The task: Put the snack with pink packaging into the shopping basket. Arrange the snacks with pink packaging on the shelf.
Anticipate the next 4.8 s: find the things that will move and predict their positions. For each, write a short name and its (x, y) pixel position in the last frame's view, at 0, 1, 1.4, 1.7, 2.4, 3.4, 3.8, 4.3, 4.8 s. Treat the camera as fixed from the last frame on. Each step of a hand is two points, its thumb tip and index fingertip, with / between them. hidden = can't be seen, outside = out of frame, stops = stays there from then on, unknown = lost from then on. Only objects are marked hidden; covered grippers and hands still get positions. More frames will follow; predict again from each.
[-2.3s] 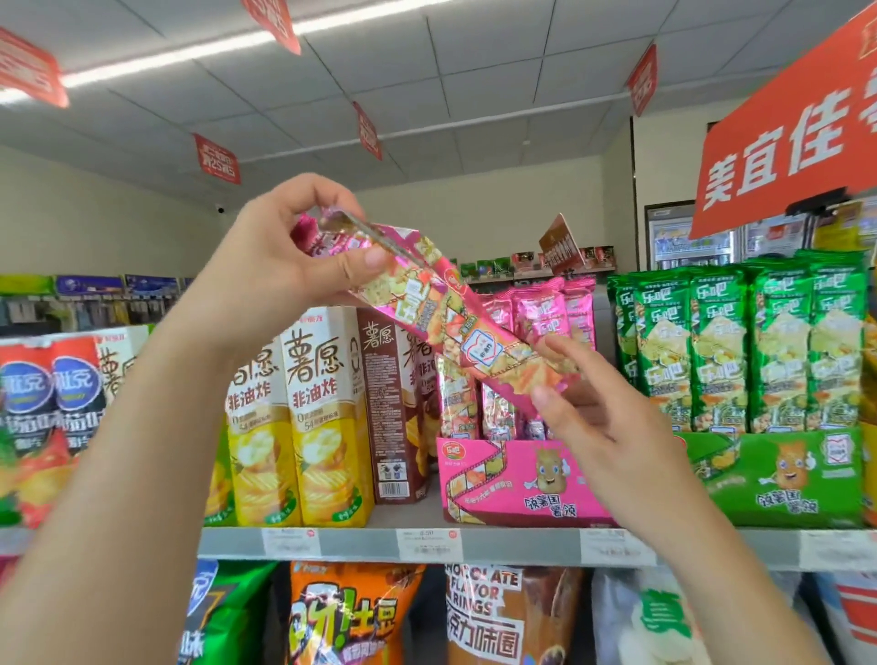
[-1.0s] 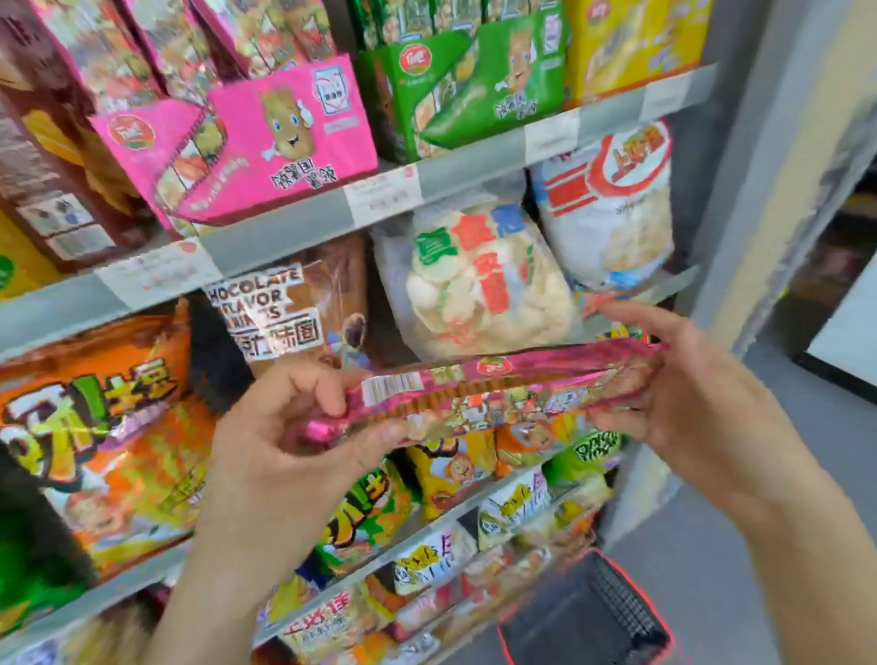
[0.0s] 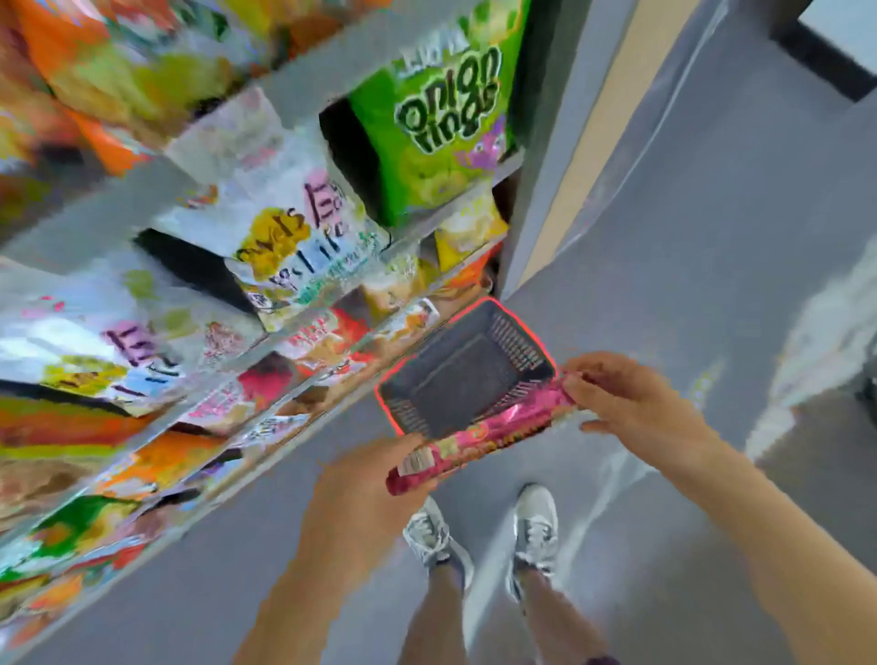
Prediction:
pink snack packet: (482, 436) (460, 374) (456, 380) (456, 380) (456, 380) hidden hidden hidden hidden
left hand: (434, 479)/(437, 454) (446, 398)/(430, 382) (418, 395)/(422, 397) (351, 421)/(364, 408) unknown
right hand: (563, 382)/(554, 373) (535, 368)/(536, 351) (544, 379)/(535, 370) (547, 370)/(533, 357) unknown

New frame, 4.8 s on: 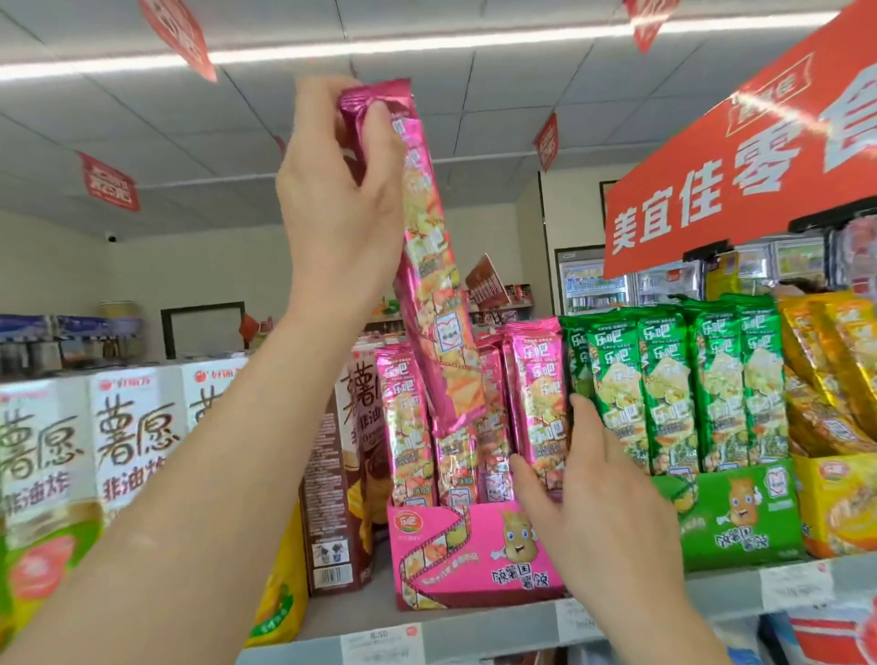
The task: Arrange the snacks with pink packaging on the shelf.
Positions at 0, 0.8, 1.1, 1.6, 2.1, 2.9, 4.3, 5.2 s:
pink snack packet: (428, 261) (509, 485) (504, 488) (563, 505) (748, 626) outside outside outside
left hand: (371, 104)/(376, 118) (460, 309)/(474, 361) (449, 305)/(487, 349) (511, 339)/(501, 342) (715, 505)/(684, 478) outside/(675, 642) outside outside
right hand: (512, 458)/(573, 400) (518, 567)/(529, 457) (508, 596)/(533, 480) (586, 636)/(598, 523) outside outside outside outside/(808, 531)

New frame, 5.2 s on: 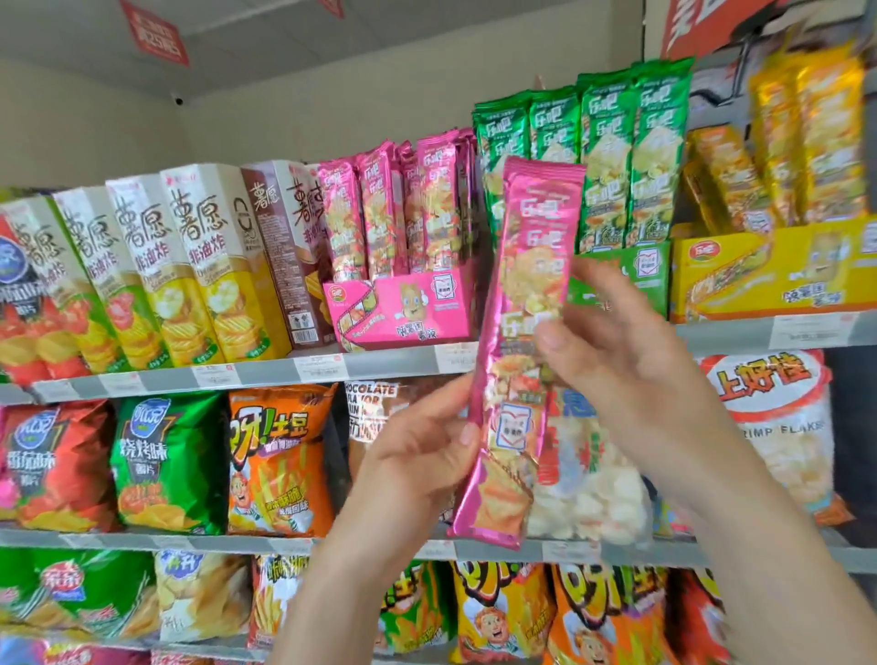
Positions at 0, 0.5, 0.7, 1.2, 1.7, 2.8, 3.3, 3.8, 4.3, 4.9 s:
pink snack packet: (521, 350) (484, 190) (452, 132) outside (426, 55) (451, 183) hidden hidden hidden hidden
pink snack packet: hidden hidden hidden hidden hidden hidden hidden (453, 191) outside (543, 201)
pink snack packet: (440, 219) (440, 219) (440, 219) (450, 225) (420, 220) (435, 223) (431, 233) (427, 229) (428, 229) (432, 206)
left hand: (496, 430)/(520, 375) (473, 328)/(477, 291) (447, 282)/(442, 216) (437, 137)/(443, 135) (405, 156)/(410, 130) (413, 140)/(412, 106) (414, 150)/(412, 163) (400, 150)/(389, 170) (396, 131)/(402, 161) (412, 83)/(445, 80)
right hand: (545, 335)/(545, 259) (466, 109)/(514, 29) (438, 1)/outside outside outside (436, 120)/(424, 131) (443, 136)/(450, 122) (440, 129)/(445, 126) outside (508, 15)/(519, 25)

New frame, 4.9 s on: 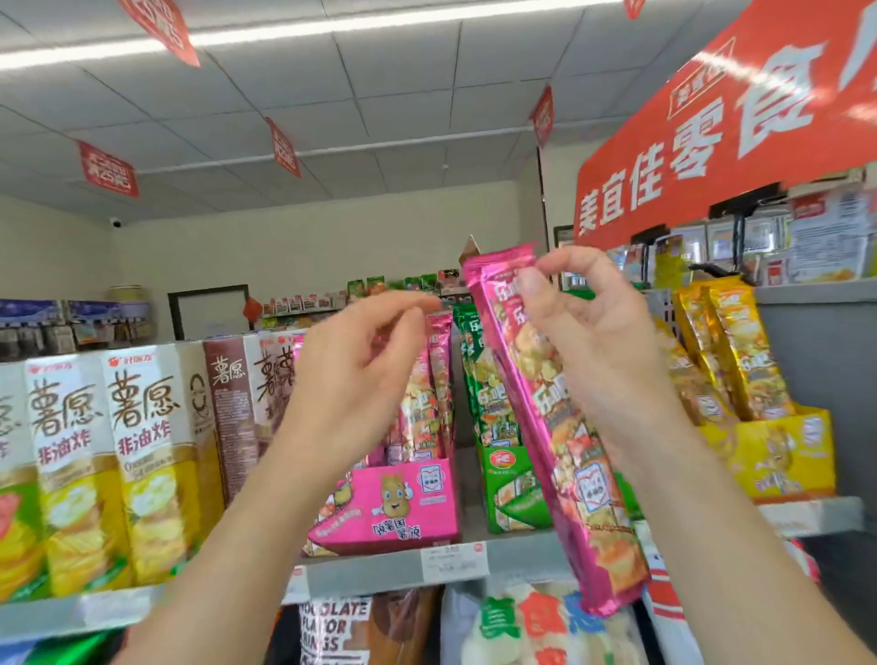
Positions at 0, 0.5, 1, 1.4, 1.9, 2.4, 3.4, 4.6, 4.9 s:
pink snack packet: (559, 428) (597, 630) outside outside outside outside (588, 645) (569, 583) (530, 566)
left hand: (422, 307)/(450, 301) (480, 458)/(505, 500) (466, 491)/(516, 503) (557, 538)/(549, 512) (532, 512)/(523, 529) (605, 577)/(471, 512) outside/(622, 641) outside outside/(583, 618)
right hand: (519, 270)/(522, 272) (601, 629)/(548, 488) outside outside outside outside outside outside outside

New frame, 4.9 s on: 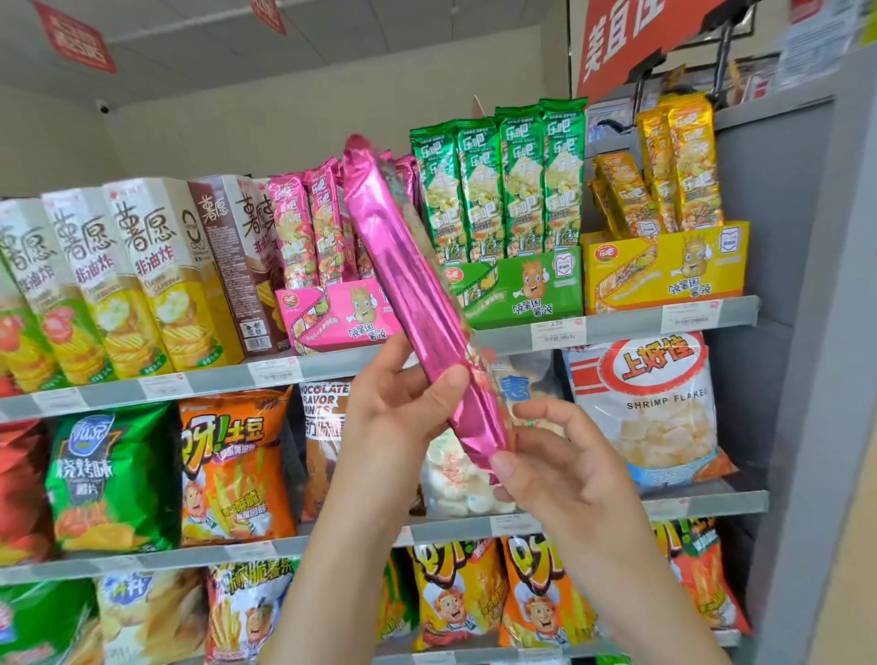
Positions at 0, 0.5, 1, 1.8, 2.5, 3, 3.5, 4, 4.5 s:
pink snack packet: (428, 302) (364, 278) (394, 84) (394, 153) hidden hidden hidden hidden hidden
pink snack packet: hidden hidden hidden hidden hidden (405, 51) (459, 112) (486, 214) (512, 233)
left hand: (469, 371)/(467, 338) (371, 241)/(351, 190) (341, 88)/(359, 83) (363, 193)/(374, 147) (382, 188)/(379, 175) (388, 156)/(385, 174) (379, 129)/(387, 128) (466, 293)/(478, 286) (497, 375)/(484, 342)
right hand: (492, 457)/(506, 415) (388, 352)/(401, 320) outside (382, 91)/(372, 70) (398, 161)/(403, 164) outside outside (560, 89)/(540, 70) (546, 174)/(528, 173)

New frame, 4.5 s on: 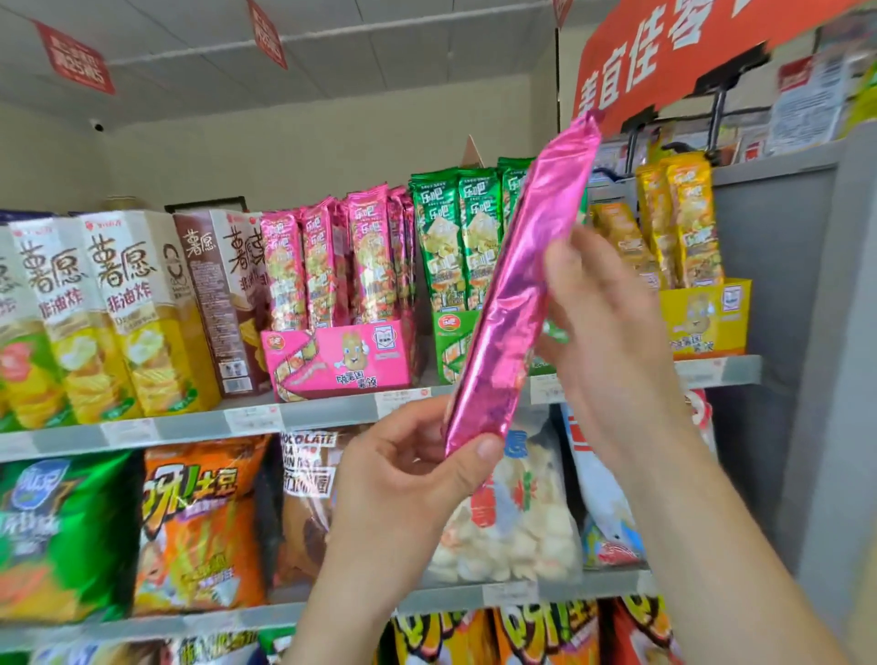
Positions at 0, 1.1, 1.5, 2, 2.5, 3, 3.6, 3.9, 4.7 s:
pink snack packet: (521, 295) (464, 407) (484, 483) (509, 478) (510, 533) (485, 509) (455, 484) (435, 482) (388, 370)
left hand: (505, 453)/(488, 410) (496, 409)/(486, 380) (442, 340)/(421, 315) (422, 329)/(461, 324) (422, 340)/(473, 343) (400, 338)/(421, 338) (357, 324)/(374, 326) (347, 311)/(357, 329) (387, 244)/(383, 268)
right hand: (560, 237)/(536, 229) (505, 533)/(468, 452) (524, 599)/(495, 520) (536, 591)/(537, 523) (571, 653)/(520, 565) (550, 634)/(557, 537) (603, 627)/(603, 523) (548, 622)/(562, 584) (351, 479)/(409, 365)

